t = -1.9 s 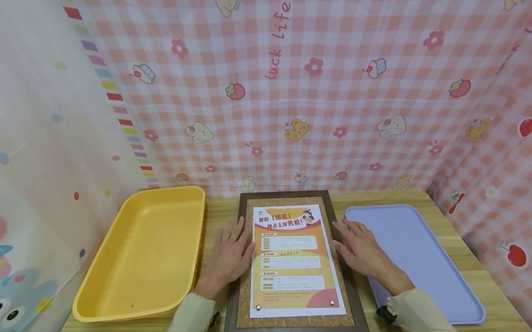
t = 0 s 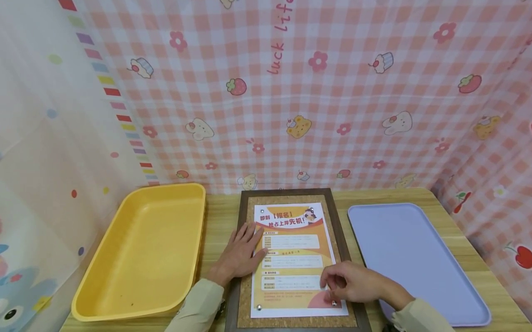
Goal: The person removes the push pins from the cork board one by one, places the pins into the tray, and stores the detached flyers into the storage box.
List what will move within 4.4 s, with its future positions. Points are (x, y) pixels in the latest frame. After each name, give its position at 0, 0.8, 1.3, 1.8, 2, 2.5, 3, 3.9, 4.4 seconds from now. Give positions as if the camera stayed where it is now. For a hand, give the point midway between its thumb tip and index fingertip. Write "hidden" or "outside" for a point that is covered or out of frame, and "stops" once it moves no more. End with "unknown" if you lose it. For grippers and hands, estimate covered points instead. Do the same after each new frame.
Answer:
right hand: (319, 287) (326, 299) (328, 298) (328, 298) (328, 298) (328, 298) (328, 299) (329, 298) (328, 293)

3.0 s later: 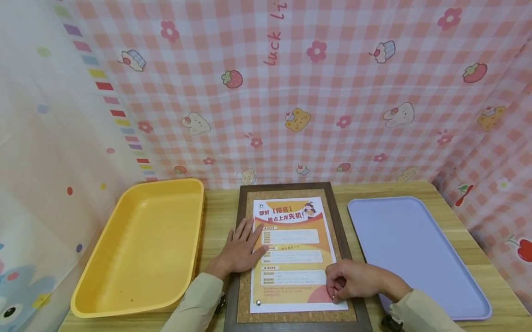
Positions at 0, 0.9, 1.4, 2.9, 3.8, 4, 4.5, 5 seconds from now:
right hand: (327, 294) (328, 293) (328, 289) (328, 275) (347, 240) (350, 235) (356, 226) (360, 220)

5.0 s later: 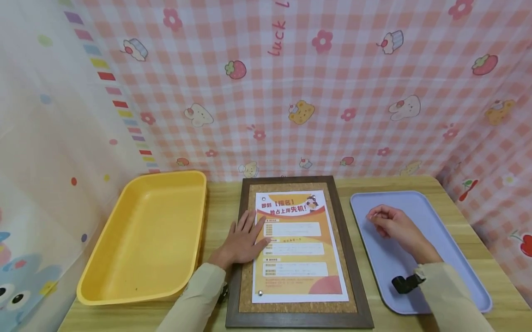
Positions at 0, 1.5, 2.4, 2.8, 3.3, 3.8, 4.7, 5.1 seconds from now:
right hand: (362, 214) (363, 211) (363, 210) (362, 209) (336, 213) (307, 228) (274, 255) (268, 266)

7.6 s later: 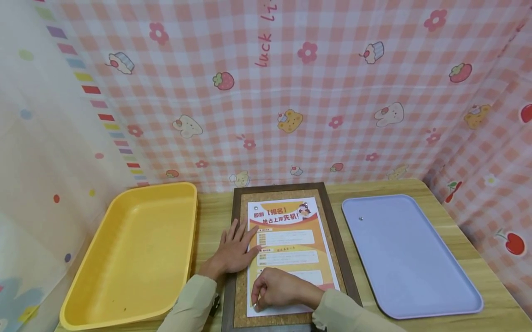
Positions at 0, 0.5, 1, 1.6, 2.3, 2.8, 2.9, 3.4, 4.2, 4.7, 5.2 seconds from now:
right hand: (255, 302) (255, 302) (256, 301) (257, 302) (256, 302) (257, 301) (256, 301) (257, 300) (255, 298) (264, 280) (280, 259)

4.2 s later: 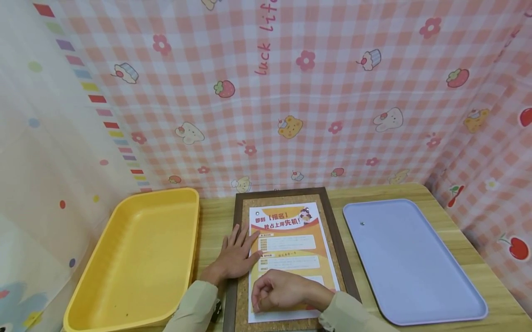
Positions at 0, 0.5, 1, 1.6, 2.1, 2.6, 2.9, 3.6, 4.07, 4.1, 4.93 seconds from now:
right hand: (256, 303) (265, 284) (281, 263) (302, 237) (319, 222) (337, 214) (345, 212) (357, 212) (361, 214) stops

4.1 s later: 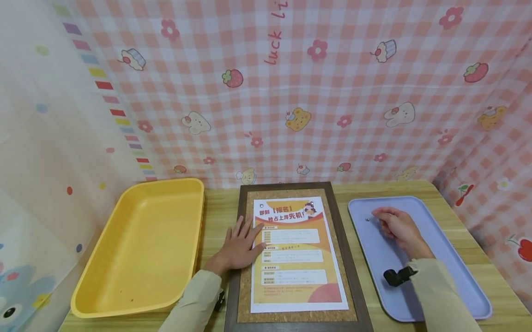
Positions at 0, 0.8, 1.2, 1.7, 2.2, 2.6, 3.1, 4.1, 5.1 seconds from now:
right hand: (367, 210) (366, 214) (366, 215) (365, 215) (366, 216) (366, 214) (366, 208) (324, 199) (308, 200)

